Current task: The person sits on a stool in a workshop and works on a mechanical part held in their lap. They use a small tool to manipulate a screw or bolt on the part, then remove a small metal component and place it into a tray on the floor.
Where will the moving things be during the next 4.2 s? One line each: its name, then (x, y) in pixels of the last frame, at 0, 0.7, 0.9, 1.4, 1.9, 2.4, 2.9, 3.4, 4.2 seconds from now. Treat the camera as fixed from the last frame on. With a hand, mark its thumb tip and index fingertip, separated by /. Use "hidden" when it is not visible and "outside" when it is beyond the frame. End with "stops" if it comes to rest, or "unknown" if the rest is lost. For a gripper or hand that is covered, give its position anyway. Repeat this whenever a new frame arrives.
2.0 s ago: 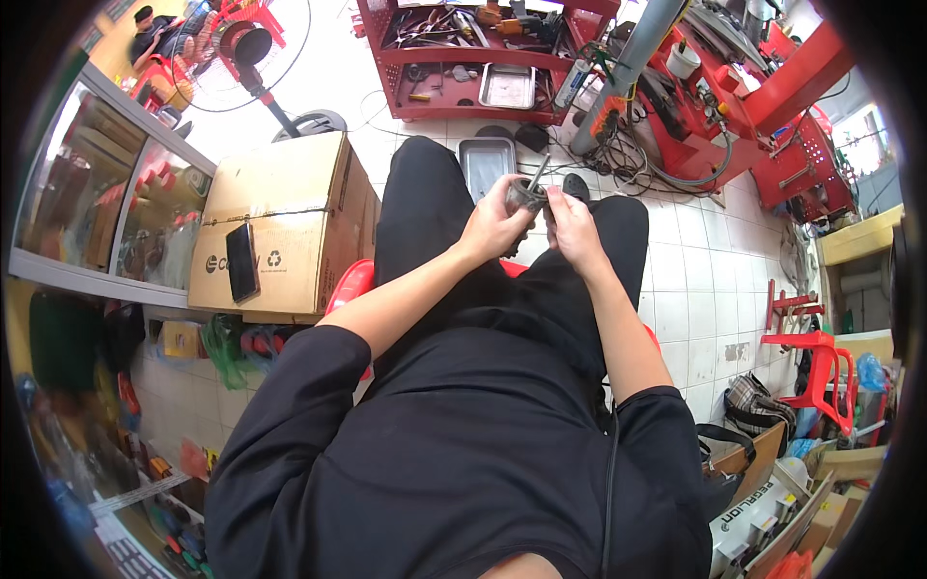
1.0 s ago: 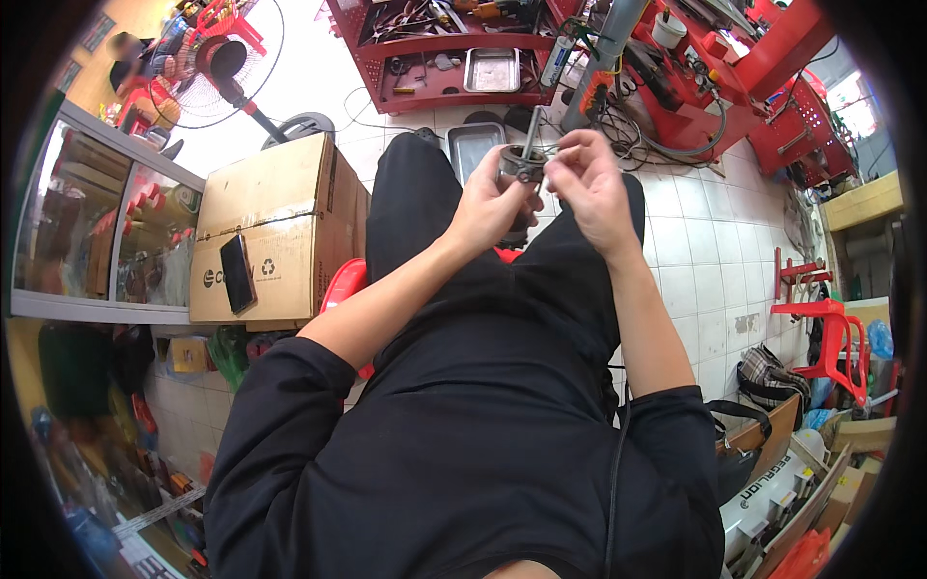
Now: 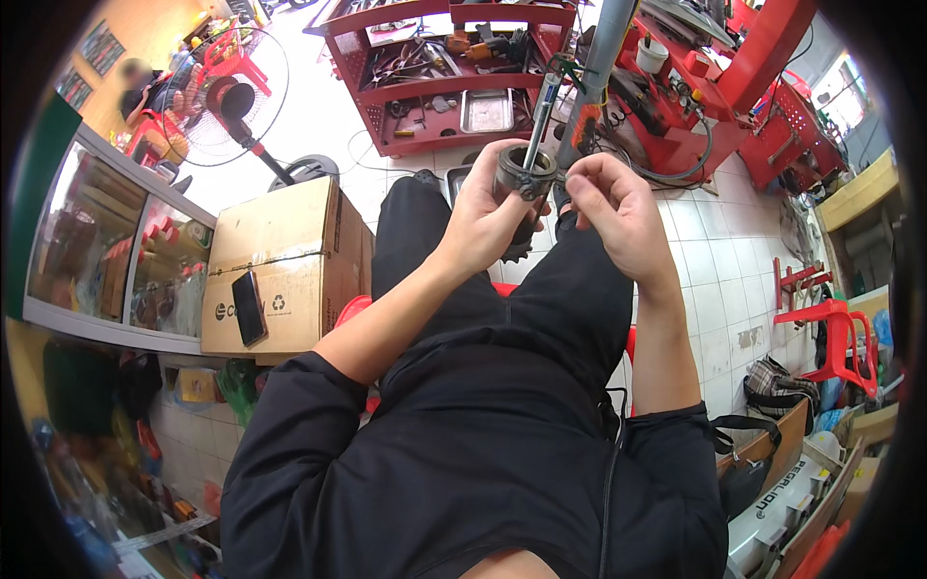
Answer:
right hand: (572, 177)/(571, 187) (566, 184)/(569, 179) (565, 180)/(571, 172) (568, 175)/(570, 175) (565, 182)/(569, 174) (566, 180)/(571, 164) (572, 174)/(572, 166) (567, 190)/(569, 179) (569, 179)/(568, 169)

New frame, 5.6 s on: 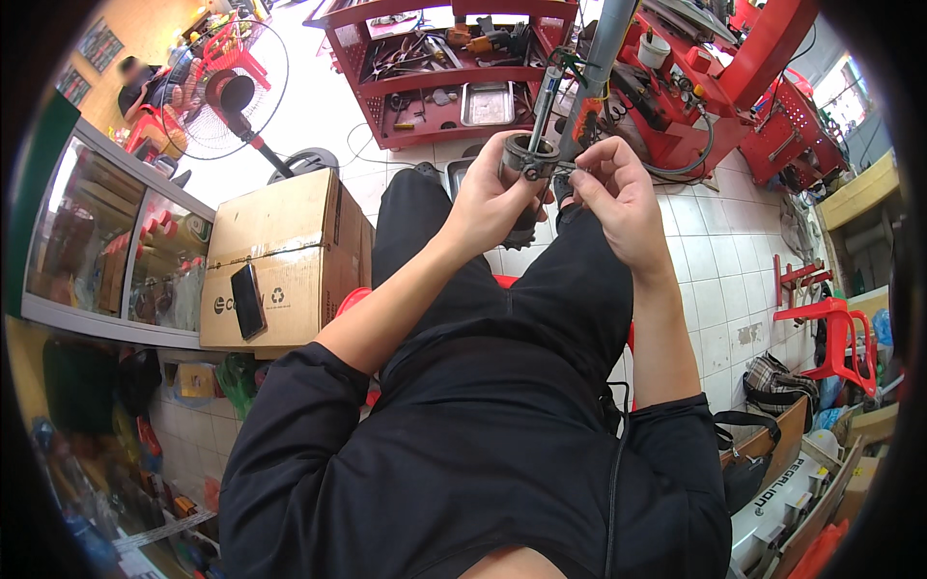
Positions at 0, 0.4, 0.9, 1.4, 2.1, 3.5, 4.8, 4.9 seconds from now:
right hand: (573, 173)/(578, 161) (572, 171)/(574, 163) (572, 165)/(574, 160) (572, 180)/(573, 168) (573, 164)/(577, 152) (573, 171)/(577, 156) (576, 158)/(561, 184) (573, 161)/(560, 188)

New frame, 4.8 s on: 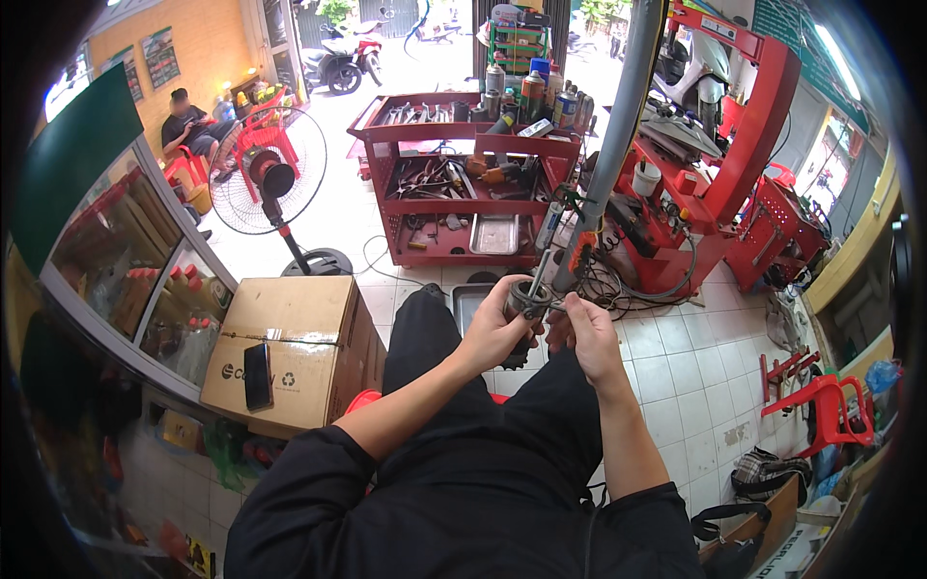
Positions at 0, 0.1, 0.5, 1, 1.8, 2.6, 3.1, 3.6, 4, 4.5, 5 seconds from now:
cylindrical metal puller assembly with rod: (526, 307) (527, 308) (528, 308) (530, 310) (529, 310) (522, 307) (528, 302) (524, 305) (498, 296) (495, 272) (489, 279)
small steel bolt: (558, 305) (556, 305) (554, 306) (554, 307) (555, 303) (554, 298) (548, 297) (543, 309) (528, 296) (518, 265) (516, 274)
left hand: (538, 310)/(532, 285) (539, 313)/(532, 287) (540, 312)/(534, 287) (541, 314)/(534, 288) (540, 312)/(535, 287) (535, 305)/(530, 280) (538, 306)/(528, 289) (531, 306)/(532, 296) (506, 283)/(510, 285) (513, 267)/(504, 260) (505, 273)/(492, 267)
right hand: (566, 297)/(553, 317) (564, 299)/(552, 321) (557, 309)/(556, 308) (556, 308)/(552, 314) (556, 306)/(552, 312) (562, 299)/(561, 293) (551, 293)/(523, 287) (549, 304)/(531, 301) (535, 290)/(527, 288) (528, 256)/(523, 260) (526, 258)/(521, 277)

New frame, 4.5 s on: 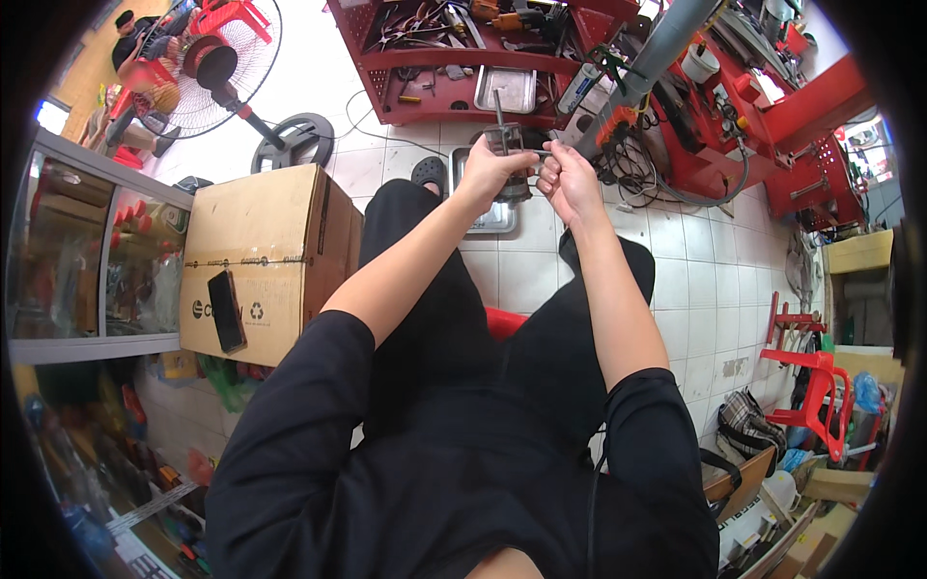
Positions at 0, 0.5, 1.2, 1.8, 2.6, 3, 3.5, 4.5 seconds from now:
small steel bolt: (540, 152) (535, 156) (532, 161) (537, 165) (537, 170) (541, 173) (536, 170) (526, 153)
right hand: (556, 141)/(548, 146) (550, 137)/(541, 160) (537, 156)/(537, 175) (539, 168)/(544, 169) (541, 169)/(549, 178) (540, 164)/(548, 176) (539, 165)/(548, 178) (533, 149)/(526, 153)

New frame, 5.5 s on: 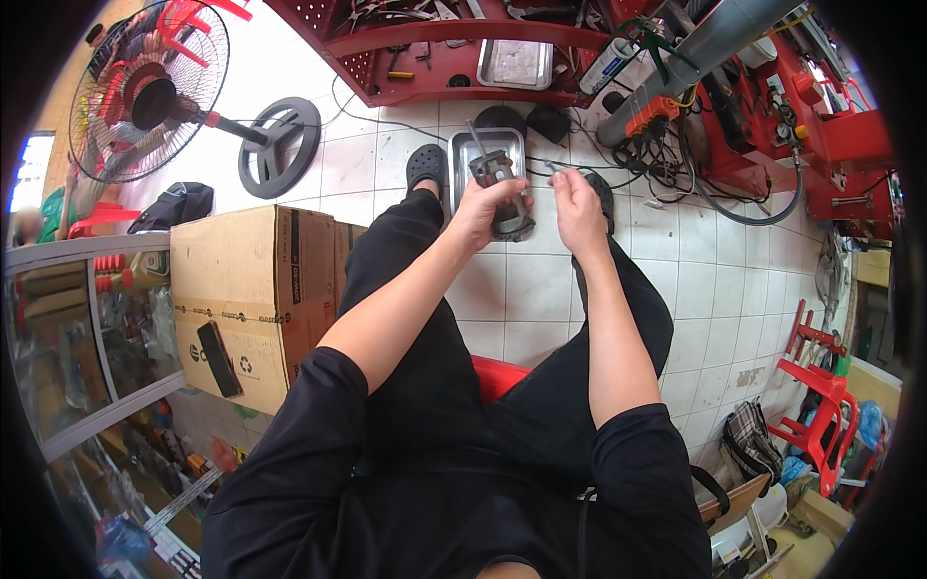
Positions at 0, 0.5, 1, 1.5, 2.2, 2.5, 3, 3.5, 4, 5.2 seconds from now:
cylindrical metal puller assembly with rod: (500, 188) (496, 184) (495, 183) (492, 181) (492, 184) (495, 186) (496, 185) (492, 185) (510, 189) (473, 186)
small steel bolt: (542, 175) (535, 181) (535, 182) (534, 181) (539, 181) (532, 182) (531, 183) (548, 178) (574, 196) (520, 238)
left hand: (521, 186)/(511, 165) (518, 180)/(512, 162) (517, 179)/(507, 160) (517, 177)/(507, 161) (517, 171)/(510, 170) (517, 172)/(510, 172) (519, 173)/(512, 172) (519, 175)/(512, 169) (540, 199)/(529, 174) (495, 167)/(481, 166)
right hand: (558, 174)/(554, 177) (543, 181)/(540, 184) (548, 179)/(543, 182) (544, 182)/(541, 183) (540, 189)/(543, 178) (544, 188)/(541, 175) (536, 182)/(546, 190) (546, 173)/(550, 186) (575, 177)/(568, 192) (519, 220)/(514, 227)

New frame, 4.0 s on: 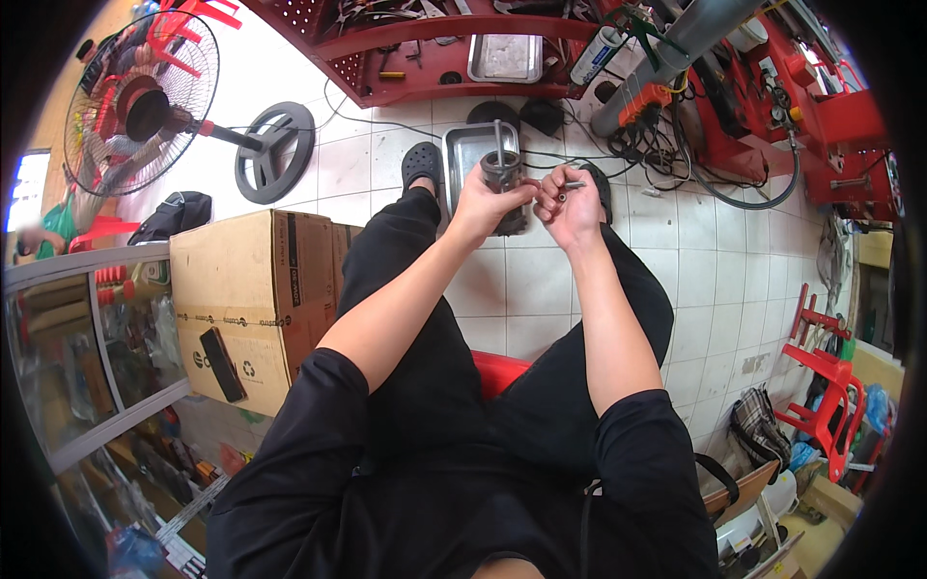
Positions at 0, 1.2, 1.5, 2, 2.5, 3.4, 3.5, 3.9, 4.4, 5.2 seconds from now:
cylindrical metal puller assembly with rod: (503, 182) (466, 181) (481, 202) (473, 195) (493, 187) (494, 273) (499, 280) (508, 311) (500, 361) (530, 360)
small steel bolt: (568, 187) (517, 232) (503, 228) (487, 225) hidden hidden hidden hidden hidden hidden
left hand: (533, 191)/(522, 167) (487, 160)/(474, 161) (497, 176)/(490, 182) (483, 169)/(477, 180) (455, 152)/(499, 164) (418, 229)/(497, 241) (429, 236)/(514, 242) (509, 322)/(492, 276) (533, 366)/(521, 326) (545, 370)/(535, 338)
right hand: (568, 167)/(562, 183) (515, 214)/(511, 220) (513, 205)/(507, 211) (504, 205)/(502, 222) (525, 162)/(516, 174) (537, 322)/(542, 314) (544, 335)/(557, 325) (527, 314)/(552, 308) (501, 389)/(534, 376) (539, 384)/(544, 359)

